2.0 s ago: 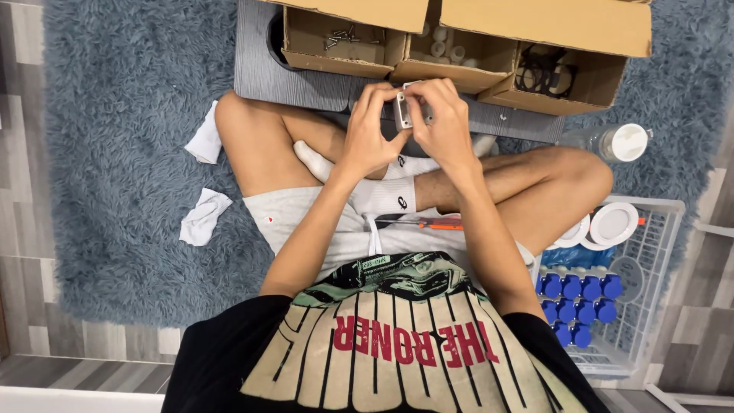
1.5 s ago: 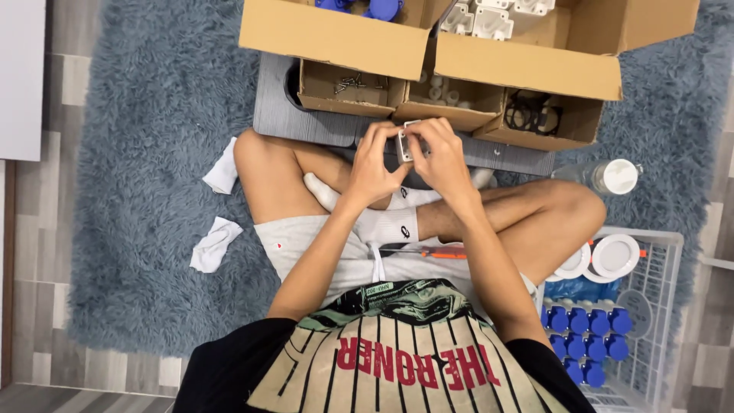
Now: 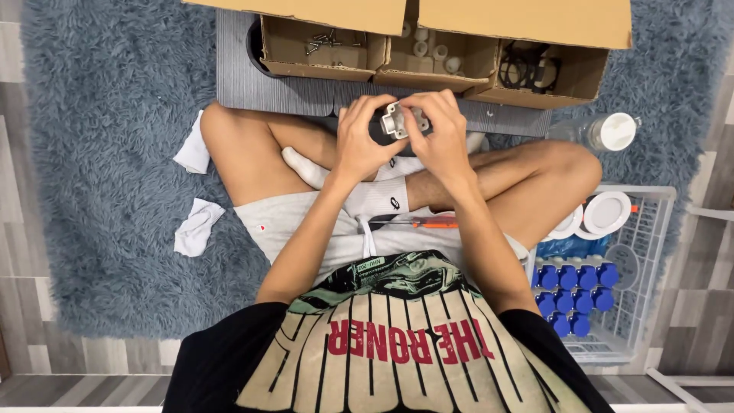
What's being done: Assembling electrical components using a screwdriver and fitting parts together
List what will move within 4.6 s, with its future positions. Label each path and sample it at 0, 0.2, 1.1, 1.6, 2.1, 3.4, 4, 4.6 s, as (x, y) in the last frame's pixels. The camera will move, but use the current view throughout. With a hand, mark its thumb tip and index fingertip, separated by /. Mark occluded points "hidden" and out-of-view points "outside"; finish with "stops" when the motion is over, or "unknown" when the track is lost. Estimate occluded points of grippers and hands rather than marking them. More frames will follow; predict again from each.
right hand: (405, 106)/(401, 103) (405, 106)/(400, 104) (401, 113)/(392, 110) (399, 115)/(393, 114) (400, 118)/(393, 115) (400, 120)/(393, 119) (437, 116)/(434, 110) (437, 117)/(434, 111)

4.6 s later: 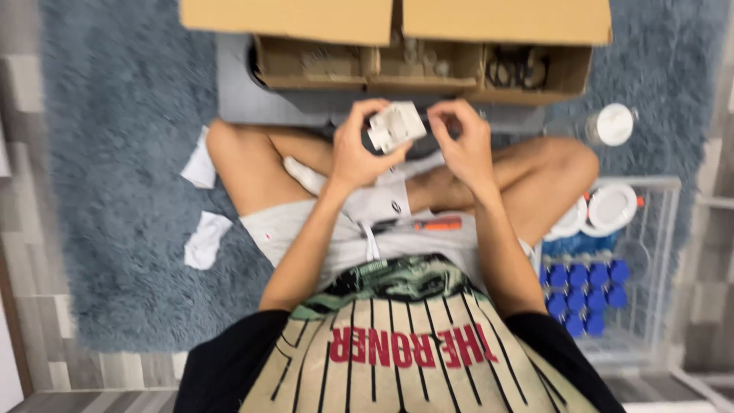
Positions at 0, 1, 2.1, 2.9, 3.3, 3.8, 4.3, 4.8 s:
right hand: (433, 121)/(429, 115) (430, 121)/(427, 116) (401, 121)/(394, 119) stops

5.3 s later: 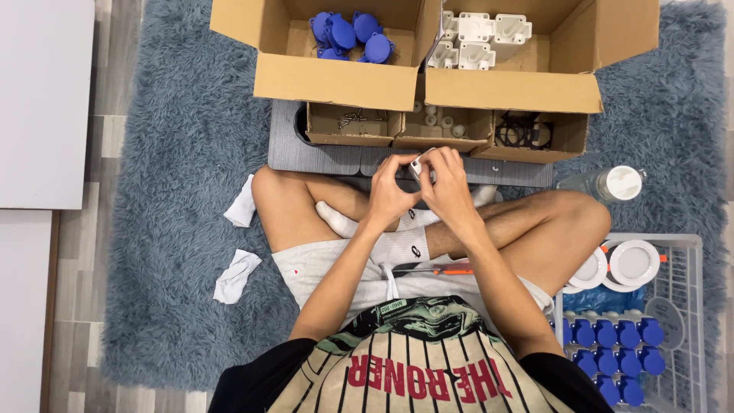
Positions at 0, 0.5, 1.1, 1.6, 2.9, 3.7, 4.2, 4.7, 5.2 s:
white plastic socket housing: (422, 166) (429, 167) (429, 160) (427, 167) (419, 206) stops
left hand: (431, 188)/(418, 158) (429, 189)/(415, 160) (431, 182)/(417, 154) (427, 189)/(415, 157) (415, 226)/(415, 192) (409, 222)/(406, 181) (412, 226)/(410, 185) (414, 226)/(414, 189) (415, 233)/(409, 183)
right hand: (424, 166)/(420, 165) (452, 166)/(450, 164) (445, 166)/(440, 166) (447, 170)/(442, 169) (425, 204)/(420, 183) (429, 218)/(429, 184) (428, 222)/(429, 186) (428, 220)/(426, 189) (431, 211)/(428, 183)

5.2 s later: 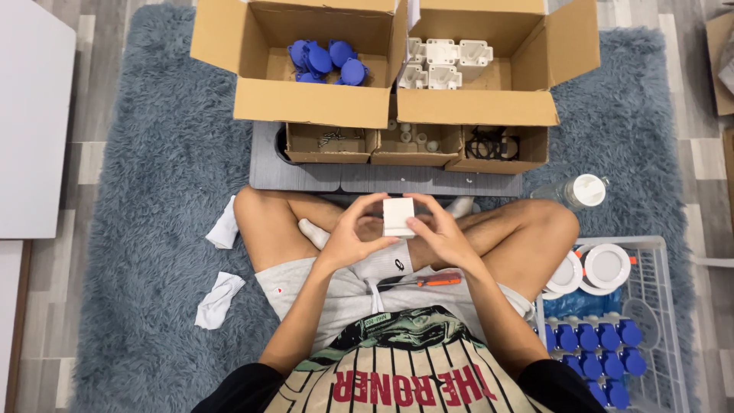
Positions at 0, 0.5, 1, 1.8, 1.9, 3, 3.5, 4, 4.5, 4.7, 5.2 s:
white plastic socket housing: (398, 217) (397, 217) (396, 219) (498, 74) (504, 66) (463, 58) stops
white socket with blue cap: (617, 394) (617, 394) (617, 394) (617, 394) hidden hidden hidden hidden (624, 379) (631, 374) (681, 288)
left hand: (396, 243)/(387, 195) (395, 237)/(391, 200) (391, 236)/(390, 201) (371, 211)/(355, 199) (366, 209)/(352, 205) (370, 210)/(358, 208) (404, 224)/(394, 220) (473, 200)/(458, 195) (478, 196)/(469, 190) (483, 195)/(478, 189) (480, 206)/(478, 201)
right hand: (410, 222)/(406, 196) (410, 228)/(401, 202) (404, 237)/(399, 206) (503, 72)/(522, 43) (506, 65)/(526, 41) (521, 113)/(540, 90) (599, 295)/(627, 293) (622, 341)/(653, 340) (627, 328)/(657, 328) (632, 344)/(660, 346) (692, 299)/(713, 288)

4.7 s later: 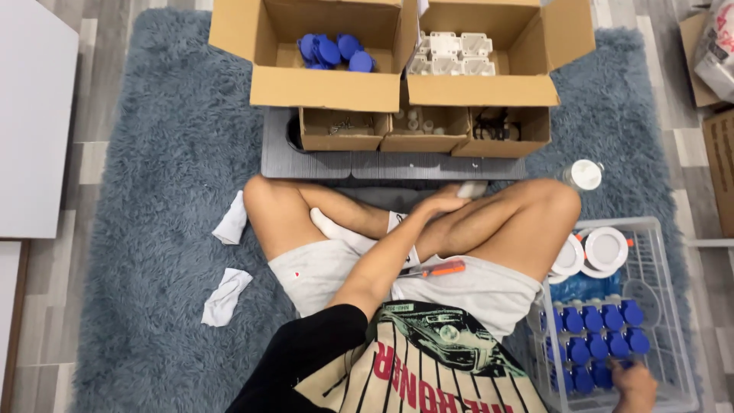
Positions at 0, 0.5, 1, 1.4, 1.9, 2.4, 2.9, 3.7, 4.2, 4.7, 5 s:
white socket with blue cap: (622, 371) (662, 283) (442, 184) (404, 198) (389, 207) (382, 194) (372, 175) (379, 163) (376, 171) (384, 177) (383, 178)
left hand: (475, 202)/(469, 197) (472, 212)/(469, 208) (418, 349)/(426, 348) (432, 376)/(425, 373) (417, 272)/(426, 266) (389, 216)/(387, 187) (378, 199)/(371, 178) (367, 174)/(376, 163) (376, 178)/(367, 175) (373, 184)/(382, 174) (380, 183)/(370, 176)
right hand: (621, 341)/(647, 341) (675, 294)/(692, 282) (457, 200)/(453, 176) (417, 212)/(408, 192) (400, 216)/(391, 199) (393, 209)/(387, 191) (428, 181)/(430, 174) (395, 185)/(393, 177) (397, 189)/(397, 171) (378, 195)/(388, 170) (378, 196)/(387, 171)

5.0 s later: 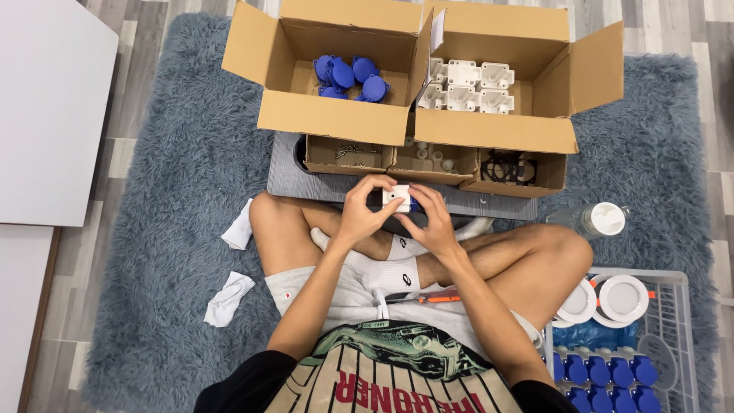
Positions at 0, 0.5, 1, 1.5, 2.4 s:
left hand: (401, 201)/(391, 193) (391, 200)/(400, 191) (398, 206)/(406, 197) (397, 198)/(402, 193) (443, 236)/(433, 231)

